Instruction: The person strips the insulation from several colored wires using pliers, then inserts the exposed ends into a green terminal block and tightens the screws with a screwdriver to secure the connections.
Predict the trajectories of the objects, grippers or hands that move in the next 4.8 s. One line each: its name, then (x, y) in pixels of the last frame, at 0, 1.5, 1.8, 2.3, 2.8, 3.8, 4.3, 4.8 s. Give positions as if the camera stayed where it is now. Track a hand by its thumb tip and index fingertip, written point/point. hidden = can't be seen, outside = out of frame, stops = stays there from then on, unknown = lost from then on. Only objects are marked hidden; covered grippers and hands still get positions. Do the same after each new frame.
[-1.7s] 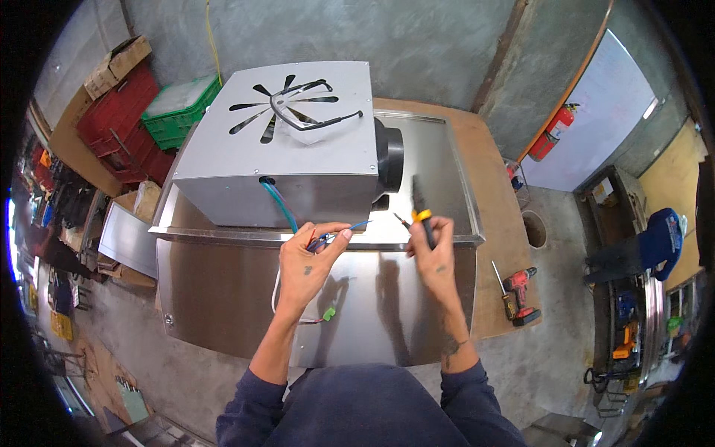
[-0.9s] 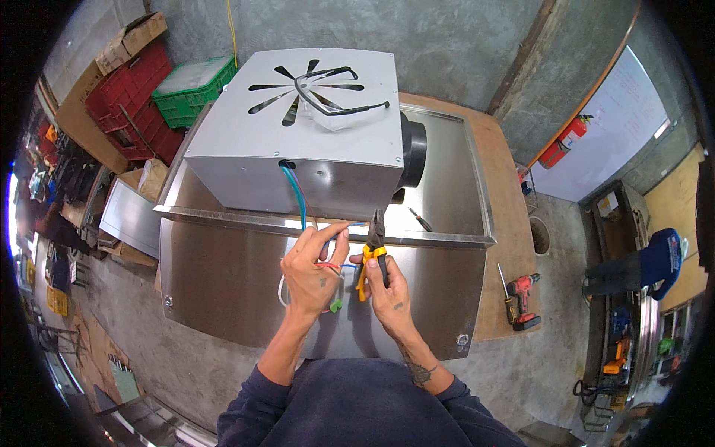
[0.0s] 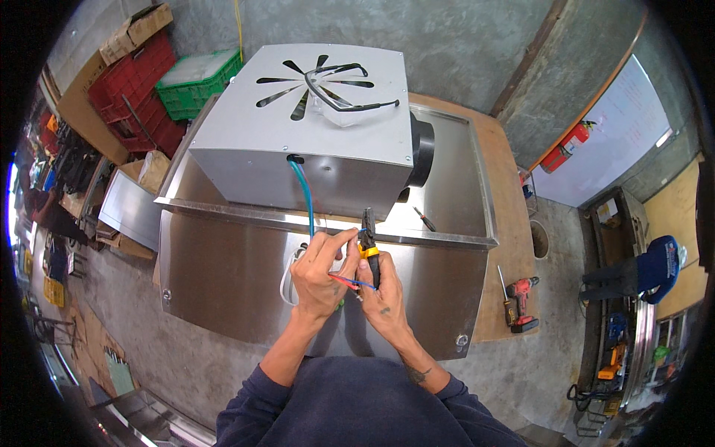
bundle of blue, teal and red wires: (312, 229) (323, 230) (323, 229) (323, 226) (326, 222) (340, 239) (342, 228) (337, 229)
left hand: (352, 245)/(352, 229) (352, 245)/(352, 232) (351, 245)/(351, 232) (353, 243)/(350, 232) (355, 242)/(352, 231) (348, 302)/(351, 220) (363, 254)/(356, 244) (376, 277)/(332, 274)
right hand: (361, 262)/(364, 262) (356, 265)/(362, 265) (356, 266)/(363, 265) (355, 267)/(361, 262) (356, 266)/(362, 255) (366, 260)/(373, 245) (363, 277)/(373, 262) (362, 284)/(364, 261)

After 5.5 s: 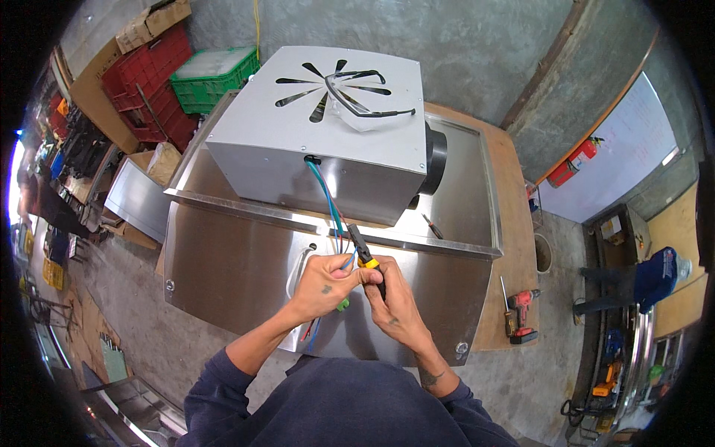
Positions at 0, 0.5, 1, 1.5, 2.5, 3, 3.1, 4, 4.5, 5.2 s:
yellow and black pliers: (369, 261) (393, 255) (466, 220) stops
bundle of blue, teal and red wires: (340, 235) (342, 233) (353, 238) (383, 213) (385, 242) (356, 246) (356, 246) (355, 240) (356, 238) (360, 213)
left hand: (380, 274)/(340, 286) (368, 248)/(332, 270) (331, 223)/(346, 243) (365, 172)/(386, 172) (389, 202)/(400, 187) (370, 240)/(371, 230) (370, 243)/(372, 232) (367, 249)/(371, 241) (362, 239)/(369, 230) (390, 230)/(396, 226)
right hand: (366, 284)/(367, 263) (384, 263)/(383, 258) (458, 230)/(466, 231) (459, 222)/(471, 214) (450, 251)/(448, 243) (378, 251)/(382, 249) (378, 250)/(382, 251) (381, 256)/(378, 257) (383, 251)/(377, 253) (407, 236)/(404, 239)

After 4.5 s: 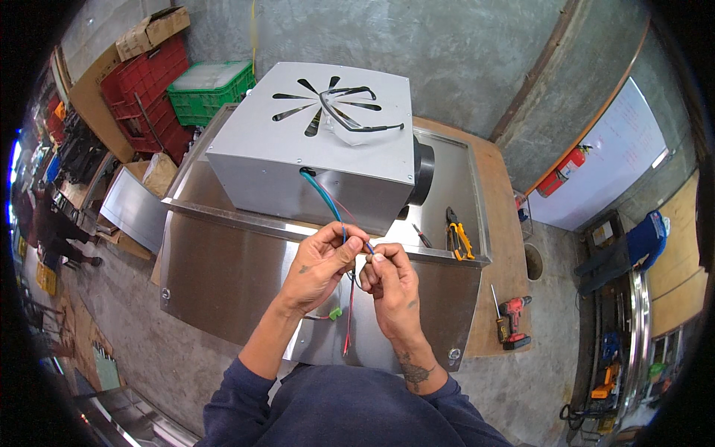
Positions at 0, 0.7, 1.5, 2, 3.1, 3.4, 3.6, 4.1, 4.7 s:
bundle of blue, teal and red wires: (349, 244) (352, 221) (347, 241) (346, 244) (336, 240) stops
left hand: (354, 243)/(360, 236) (380, 236)/(386, 232) (350, 242)/(353, 232) (353, 246)/(357, 237) (364, 282)/(367, 282) (368, 280)/(370, 276) (370, 282)/(369, 275) (373, 278)/(369, 266) (361, 268)/(357, 264)
right hand: (374, 256)/(368, 258) (396, 242)/(394, 246) (364, 252)/(366, 248) (361, 251)/(363, 250) (383, 284)/(366, 273) (389, 281)/(374, 270) (390, 278)/(378, 267) (381, 271)/(384, 269) (376, 267)/(368, 255)

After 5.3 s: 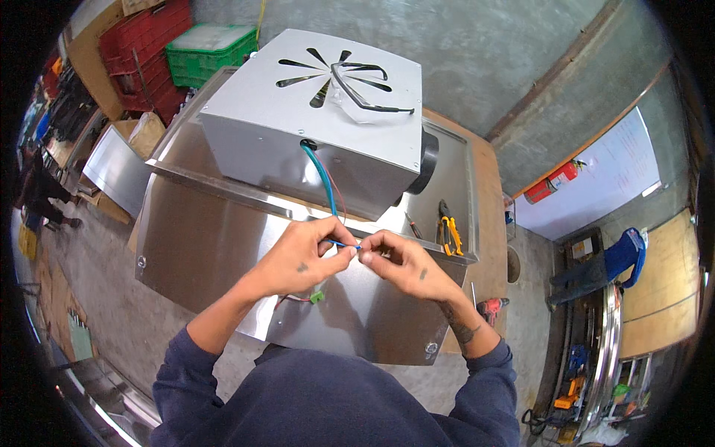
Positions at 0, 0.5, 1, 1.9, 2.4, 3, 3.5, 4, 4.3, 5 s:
green terminal block with white cable: (317, 296) (317, 296) (317, 296) (317, 296) (317, 296) (317, 296) (317, 296) (317, 296) (311, 298) (376, 253)
left hand: (354, 257)/(349, 249) (350, 254)/(347, 252) (346, 243)/(343, 237) (345, 239)/(343, 237) (348, 252)/(345, 241) (346, 234)/(344, 232) (351, 250)/(352, 238) (318, 231)/(320, 225) (319, 235)/(320, 227) (296, 217)/(298, 205)
right hand: (362, 261)/(360, 250) (361, 261)/(357, 248) (368, 243)/(375, 225) (364, 240)/(369, 227) (359, 251)/(360, 240) (366, 237)/(368, 222) (365, 238)/(363, 250) (330, 293)/(336, 286) (304, 304)/(315, 288) (363, 262)/(379, 242)

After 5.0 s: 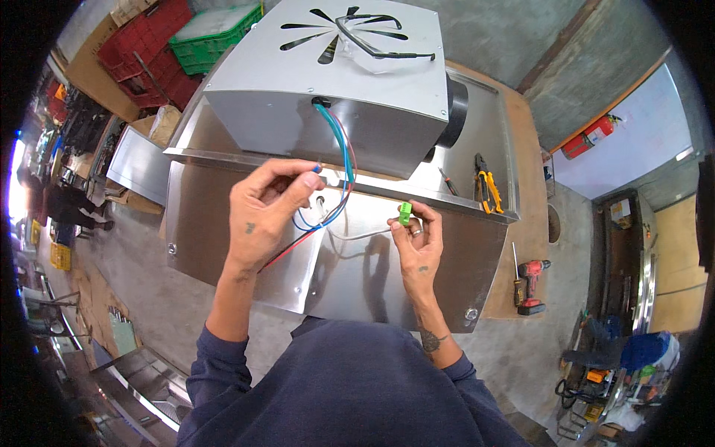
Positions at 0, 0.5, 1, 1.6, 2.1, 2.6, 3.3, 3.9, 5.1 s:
green terminal block with white cable: (404, 213) (378, 234) (375, 234) (373, 234) (373, 233) (378, 232) hidden hidden (381, 225)
left hand: (312, 181)/(315, 168) (346, 236)/(352, 226) (349, 239)/(354, 229) (351, 240)/(353, 230) (352, 240)/(351, 231) (350, 230)/(346, 224) (352, 234)/(354, 226) (353, 233)/(353, 224) (336, 214)/(334, 208)
right hand: (394, 224)/(411, 202) (372, 248)/(376, 225) (365, 251)/(370, 227) (364, 251)/(369, 226) (365, 250)/(369, 227) (368, 246)/(377, 222) (365, 230)/(364, 238) (362, 235)/(369, 228) (366, 236)/(379, 218)

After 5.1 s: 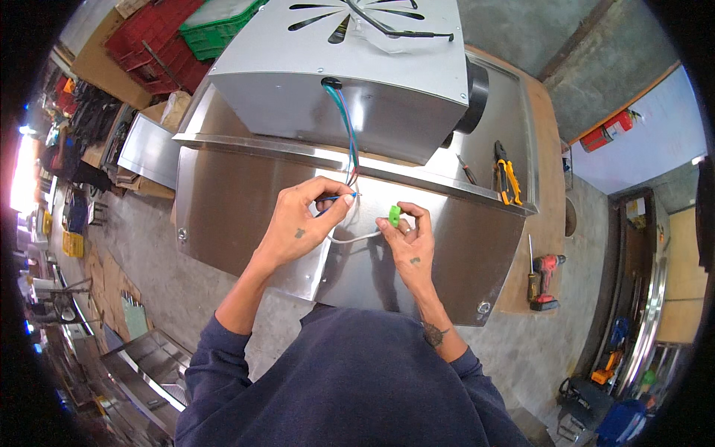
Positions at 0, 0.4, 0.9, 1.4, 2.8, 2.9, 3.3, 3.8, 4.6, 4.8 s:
green terminal block with white cable: (394, 216) (377, 214) (374, 217) (375, 218) (373, 218) (372, 218) (378, 216) (375, 216) (371, 215) (369, 215)
small black and red screwdriver: (466, 170) (466, 170) (466, 170) (466, 170) (466, 170) (466, 170) (466, 170) (466, 170) (459, 164) (454, 179)
left hand: (348, 202)/(346, 195) (354, 216)/(354, 208) (356, 221)/(356, 210) (358, 223)/(357, 213) (359, 217)/(356, 210) (360, 217)/(357, 210) (364, 215)/(362, 207) (359, 215)/(360, 203) (361, 225)/(368, 204) (359, 226)/(366, 205)
right hand: (380, 225)/(394, 206) (368, 229)/(379, 202) (366, 231)/(375, 207) (368, 231)/(374, 209) (369, 228)/(370, 209) (370, 228)/(370, 209) (373, 228)/(378, 206) (371, 225)/(374, 205) (467, 167)/(476, 165) (451, 184)/(454, 180)

